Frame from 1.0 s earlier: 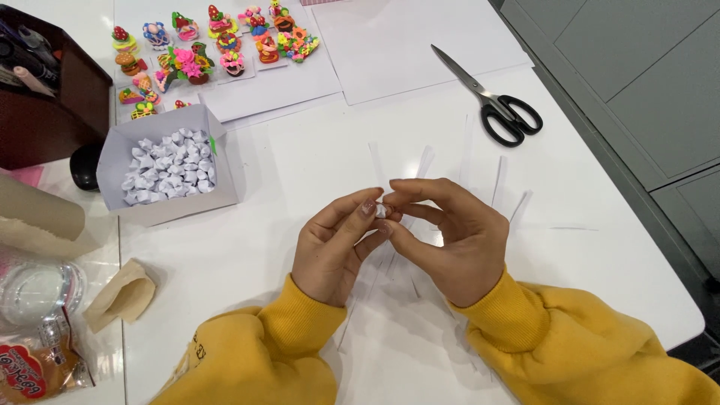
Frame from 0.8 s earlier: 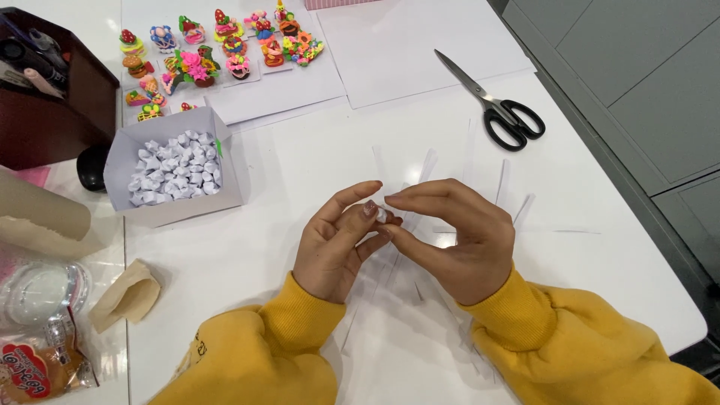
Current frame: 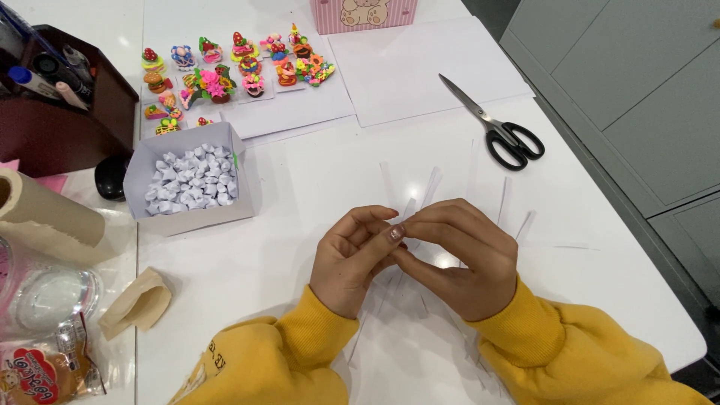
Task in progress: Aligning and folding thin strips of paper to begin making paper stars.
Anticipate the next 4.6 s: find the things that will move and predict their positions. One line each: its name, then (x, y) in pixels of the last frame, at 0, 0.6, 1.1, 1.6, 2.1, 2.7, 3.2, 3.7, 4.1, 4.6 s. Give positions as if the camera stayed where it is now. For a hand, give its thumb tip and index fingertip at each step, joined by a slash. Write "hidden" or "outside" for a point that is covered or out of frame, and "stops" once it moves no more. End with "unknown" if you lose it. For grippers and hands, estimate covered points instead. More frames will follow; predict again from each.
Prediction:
small white paper star: (402, 231) (401, 241) (413, 215) hidden hidden hidden hidden hidden hidden hidden
thin white paper strip: hidden hidden hidden hidden hidden (384, 268) (416, 217) (475, 240) (398, 274) (378, 277)
left hand: (398, 231)/(394, 213) (323, 221)/(364, 249) unknown
right hand: (392, 241)/(401, 232) (388, 251)/(409, 234) (411, 227)/(413, 209) (340, 112)/(340, 93) (465, 152)/(454, 149) (407, 244)/(416, 234) (471, 182)/(468, 163) (511, 191)/(515, 186) (392, 221)/(389, 198) (393, 224)/(385, 215)

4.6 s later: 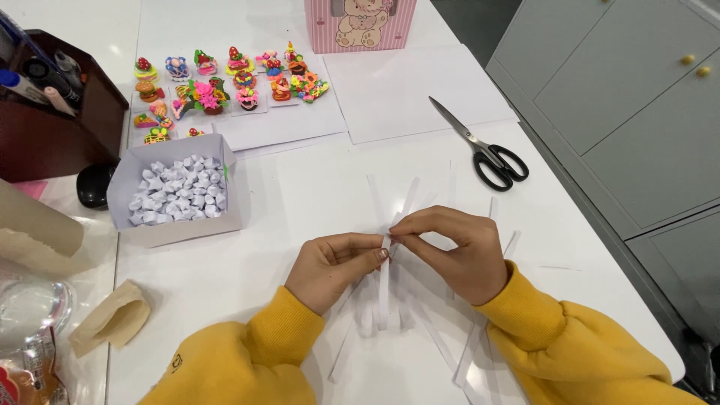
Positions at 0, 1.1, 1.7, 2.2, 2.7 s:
thin white paper strip: (384, 290) (378, 299) (420, 263) (422, 266) (431, 239)
left hand: (388, 258)/(389, 241) (384, 240)/(384, 250) (383, 234)/(388, 243) (390, 253)/(386, 237) (384, 251)/(375, 223)
right hand: (399, 238)/(393, 229) (384, 263)/(382, 264) (394, 252)/(392, 239) (395, 259)/(396, 246) (394, 252)/(396, 232)

